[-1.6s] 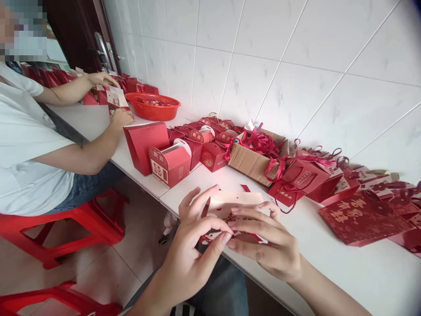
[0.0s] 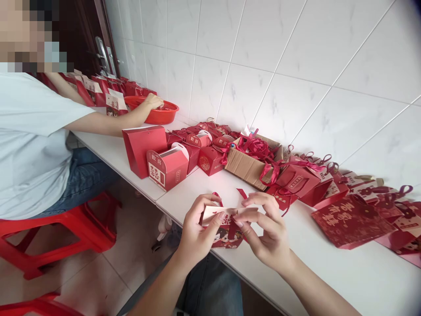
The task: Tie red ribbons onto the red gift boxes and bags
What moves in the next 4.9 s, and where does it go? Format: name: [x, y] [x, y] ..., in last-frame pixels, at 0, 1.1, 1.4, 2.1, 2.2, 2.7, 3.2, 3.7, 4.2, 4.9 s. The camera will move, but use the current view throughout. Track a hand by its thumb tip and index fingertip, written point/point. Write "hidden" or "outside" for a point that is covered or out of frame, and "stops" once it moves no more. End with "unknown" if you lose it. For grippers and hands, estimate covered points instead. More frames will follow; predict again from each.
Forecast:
red cartoon gift box with cream flap: [225, 228] [226, 233] [224, 235] [213, 257] [213, 257] [210, 260] [213, 257] [214, 251] [210, 252] [210, 253]
short red ribbon strap: hidden [221, 219] [208, 229] [210, 252] [212, 266] [211, 264] [210, 263] [215, 274] [220, 258] [219, 261]
left hand: [222, 211]/[219, 211] [214, 222]/[208, 218] [207, 232]/[203, 238] [211, 237]/[202, 222] [219, 249]/[220, 241] [220, 245]/[219, 244] [224, 249]/[217, 248] [211, 273]/[221, 268] [229, 278]/[225, 244] [226, 283]/[228, 238]
right hand: [242, 219]/[237, 222] [238, 217]/[247, 211] [238, 218]/[244, 213] [231, 278]/[226, 277] [231, 279]/[224, 279] [231, 278]/[226, 281] [233, 273]/[225, 276] [231, 262]/[228, 264] [234, 255]/[230, 260] [235, 261]/[230, 267]

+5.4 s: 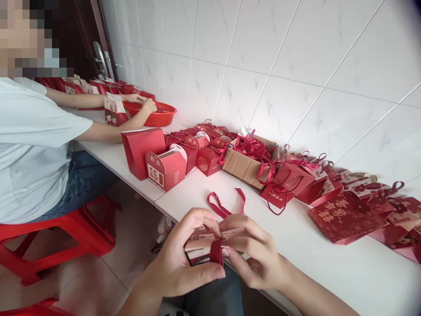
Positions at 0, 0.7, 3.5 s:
red cartoon gift box with cream flap: [205, 248] [208, 246] [317, 202]
red gift box with white printed flap: [141, 151] [141, 151] [260, 185]
left hand: [224, 272]/[218, 224] [224, 281]/[218, 230] [230, 185]/[219, 151]
right hand: [230, 253]/[223, 255] [229, 248]/[225, 248] [260, 201]/[274, 174]

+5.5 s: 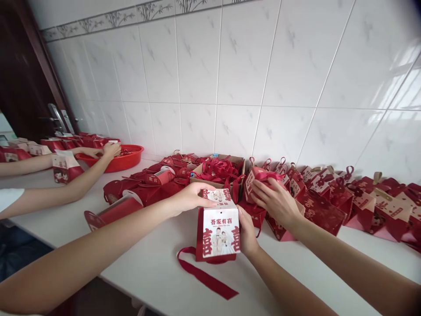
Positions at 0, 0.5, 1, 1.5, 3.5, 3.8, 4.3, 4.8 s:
left hand: [218, 205]/[218, 191] [218, 207]/[218, 207] [217, 211]/[213, 213] [216, 212]/[212, 213] [215, 198]/[216, 193] [212, 199]/[212, 192] [215, 198]/[213, 190] [214, 201]/[211, 197]
right hand: [267, 183]/[264, 185] [227, 212]/[234, 206] [225, 214]/[229, 212] [223, 215]/[229, 212] [216, 215]/[217, 206] [215, 215]/[217, 209] [214, 216]/[217, 215] [213, 216]/[216, 215]

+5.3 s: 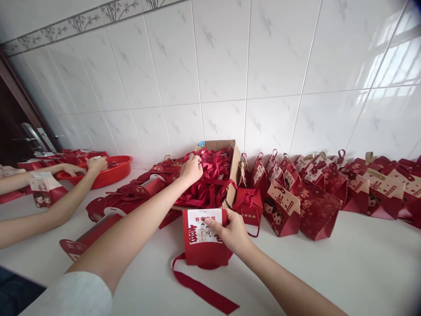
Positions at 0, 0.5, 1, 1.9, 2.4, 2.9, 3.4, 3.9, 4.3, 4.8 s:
red gift box with white printed flap: [206, 237] [205, 236] [204, 237] [204, 237] [206, 237] [206, 238] [191, 240] stops
red ribbon strap with gold stud: hidden hidden hidden hidden [135, 278] [202, 286] [177, 310] outside outside outside
left hand: [205, 168]/[202, 163] [201, 171]/[199, 166] [199, 170]/[198, 169] [195, 168]/[194, 168] [148, 251]/[154, 249] [182, 276]/[181, 264] [176, 285]/[158, 257] [182, 281]/[180, 287] [184, 280]/[188, 288] [191, 281]/[191, 299]
right hand: [204, 222]/[208, 220] [206, 220]/[208, 222] [205, 220]/[206, 218] [206, 220]/[208, 213] [207, 222]/[211, 214] [220, 218]/[229, 199] [184, 286]/[178, 274] [188, 285]/[172, 281] [185, 283]/[177, 277] [197, 275]/[207, 290]

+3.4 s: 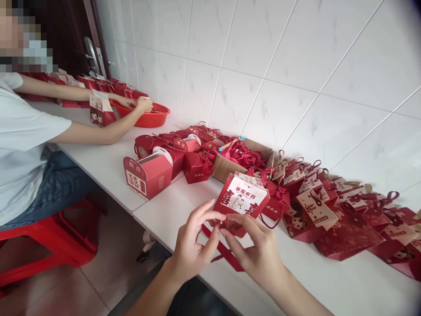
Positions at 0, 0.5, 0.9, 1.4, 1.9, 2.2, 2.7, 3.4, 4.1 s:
red ribbon strap with gold stud: [220, 246] [226, 263] [224, 257] [225, 266] [226, 271] [224, 267] [226, 256] [228, 250] [246, 203]
left hand: [216, 228]/[212, 201] [219, 228]/[218, 231] [220, 228]/[222, 235] [222, 231]/[220, 243] [223, 233]/[218, 248] [221, 231]/[218, 240] [223, 237]/[223, 243] [221, 236]/[224, 241] [232, 187]/[225, 172]
right hand: [225, 232]/[224, 221] [230, 233]/[221, 224] [228, 230]/[222, 223] [228, 229]/[235, 243] [227, 235]/[230, 249] [227, 233]/[232, 249] [227, 236]/[229, 244] [227, 249]/[226, 245] [266, 209]/[266, 209]

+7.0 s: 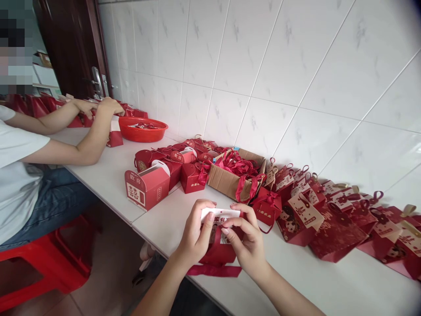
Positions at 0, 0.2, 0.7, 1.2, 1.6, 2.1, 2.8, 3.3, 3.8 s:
red gift box with white printed flap: [219, 234] [219, 235] [221, 235] [221, 237] [221, 239] [225, 236] [245, 227] [222, 240] [223, 240]
red ribbon strap with gold stud: [218, 238] [217, 238] [218, 235] [221, 233] [222, 234] [221, 229] [228, 223] [184, 250] [201, 272]
left hand: [210, 214]/[214, 209] [209, 214]/[213, 208] [215, 216]/[221, 212] [216, 217]/[223, 214] [217, 222]/[225, 218] [220, 230]/[208, 213] [218, 228]/[215, 235] [168, 240]/[154, 234] [197, 252]/[218, 261]
right hand: [227, 228]/[223, 228] [227, 228]/[223, 229] [227, 228]/[224, 228] [231, 223]/[228, 222] [232, 223]/[231, 220] [237, 223]/[242, 224] [252, 215]/[260, 216] [225, 260]/[223, 263] [224, 265]/[221, 268]

